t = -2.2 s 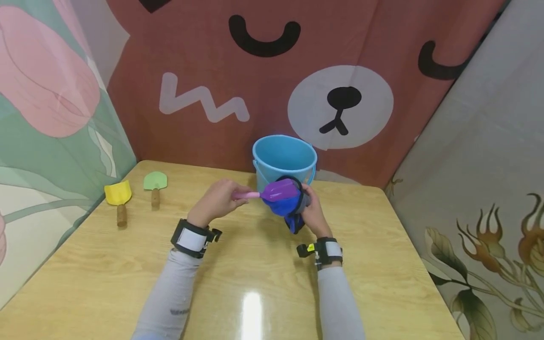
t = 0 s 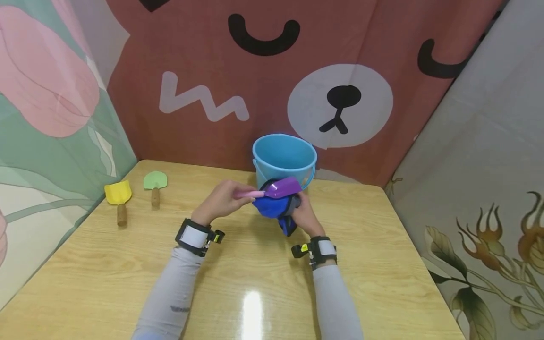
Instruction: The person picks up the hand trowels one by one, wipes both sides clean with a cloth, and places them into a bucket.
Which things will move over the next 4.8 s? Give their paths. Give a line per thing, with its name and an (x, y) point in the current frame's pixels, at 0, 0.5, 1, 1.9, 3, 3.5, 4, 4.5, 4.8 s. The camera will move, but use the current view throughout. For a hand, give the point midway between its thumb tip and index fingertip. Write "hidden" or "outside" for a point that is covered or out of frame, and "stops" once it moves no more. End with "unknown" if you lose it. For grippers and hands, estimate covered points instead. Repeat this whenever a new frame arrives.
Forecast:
purple trowel with pink handle: (271, 192) (271, 192) (268, 193) (263, 194) (260, 188) (272, 191) (273, 192) (270, 193) (269, 193)
blue and gray cloth: (280, 206) (282, 205) (286, 205) (293, 203) (289, 201) (279, 204) (281, 205) (284, 205) (287, 204)
left hand: (259, 196) (258, 198) (255, 199) (248, 200) (247, 194) (260, 197) (259, 199) stops
right hand: (285, 195) (288, 192) (292, 193) (299, 191) (296, 191) (286, 195) (286, 194) (290, 193) (293, 192)

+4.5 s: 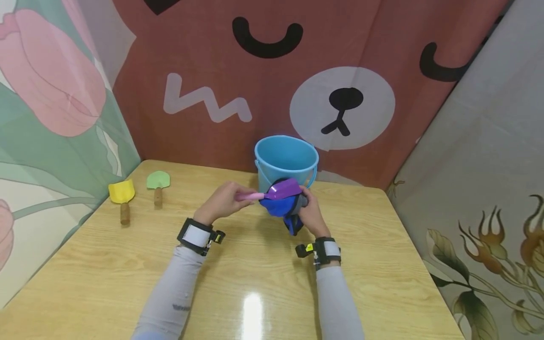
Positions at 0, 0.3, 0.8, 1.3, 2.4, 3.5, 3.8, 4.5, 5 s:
blue and gray cloth: (286, 206) (288, 205) (291, 204) (295, 201) (282, 204) (289, 205) (291, 205) (297, 201) (291, 200)
left hand: (258, 200) (257, 199) (253, 199) (246, 196) (257, 196) (256, 199) (254, 198) (248, 197) (251, 195)
right hand: (292, 194) (294, 193) (297, 191) (302, 189) (290, 196) (295, 193) (297, 192) (303, 190) (299, 191)

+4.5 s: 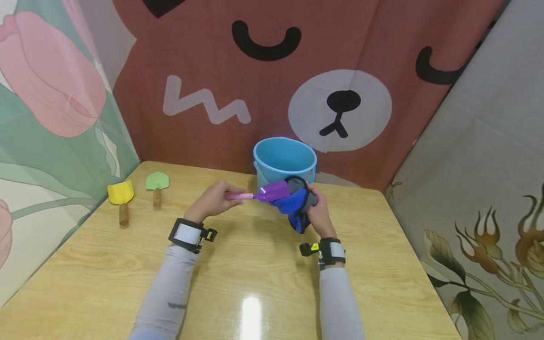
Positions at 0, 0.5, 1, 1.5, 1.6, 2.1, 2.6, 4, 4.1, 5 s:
purple trowel with pink handle: (261, 195) (263, 190) (270, 193) (268, 195) (268, 196) (267, 197) (264, 196) (263, 166) (263, 163) (272, 165)
blue and gray cloth: (295, 202) (289, 201) (281, 206) (283, 207) (284, 208) (288, 207) (290, 205) (323, 220) (319, 224) (313, 227)
left hand: (247, 198) (249, 196) (256, 199) (255, 201) (256, 201) (252, 202) (249, 201) (251, 174) (254, 171) (271, 158)
right hand: (301, 191) (297, 192) (288, 193) (289, 193) (290, 194) (294, 193) (296, 192) (333, 213) (332, 218) (325, 224)

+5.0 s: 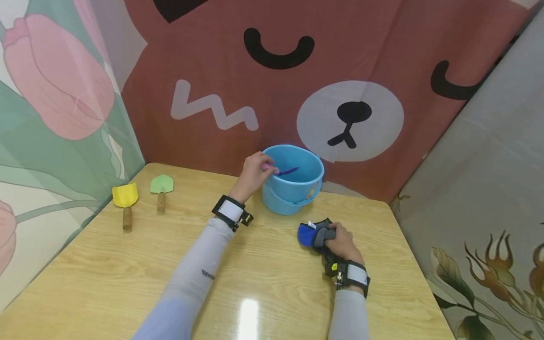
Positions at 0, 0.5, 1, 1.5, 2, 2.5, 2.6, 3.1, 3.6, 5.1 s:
blue and gray cloth: (318, 237) (318, 236) (318, 237) (316, 236) (315, 235) (315, 235) (314, 235) (313, 229) (312, 221) (279, 214)
green trowel with wooden handle: (162, 191) (162, 191) (162, 191) (162, 191) (162, 191) (160, 190) (162, 190) (168, 193) (208, 212) (254, 217)
left hand: (279, 167) (281, 168) (285, 172) (238, 174) (173, 189) (163, 205) (163, 206) (163, 202) (201, 213) (247, 221)
right hand: (330, 235) (330, 235) (330, 235) (326, 238) (325, 236) (326, 237) (326, 237) (326, 229) (323, 218) (291, 208)

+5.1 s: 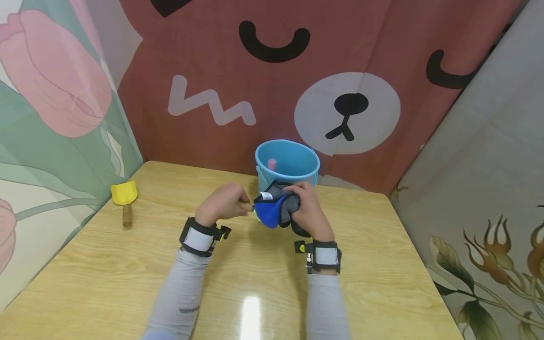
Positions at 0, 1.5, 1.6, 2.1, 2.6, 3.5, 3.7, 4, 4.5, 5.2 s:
right hand: (290, 201) (276, 211) (276, 211) (281, 212) (290, 214) (292, 203) (287, 202) (280, 204) (279, 209) (283, 211)

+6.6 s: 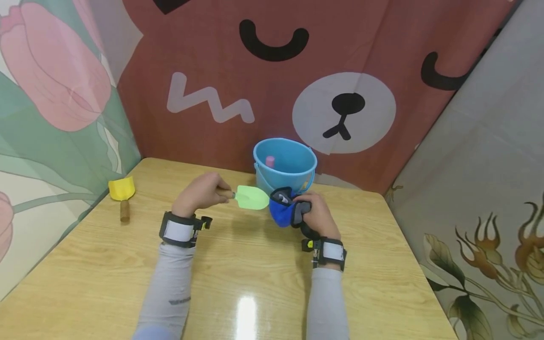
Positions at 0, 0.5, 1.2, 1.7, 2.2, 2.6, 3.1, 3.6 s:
blue and gray cloth: (290, 210) (290, 206) (270, 209) (270, 211) (271, 212) (273, 212) (276, 212) (280, 212)
green trowel with wooden handle: (242, 196) (250, 201) (253, 203) (253, 203) (254, 203) (252, 202) (249, 199) (245, 197)
left hand: (234, 199) (241, 206) (246, 206) (247, 207) (246, 207) (244, 205) (242, 202) (238, 198)
right hand: (302, 209) (300, 202) (274, 202) (273, 205) (276, 207) (280, 208) (282, 208) (287, 206)

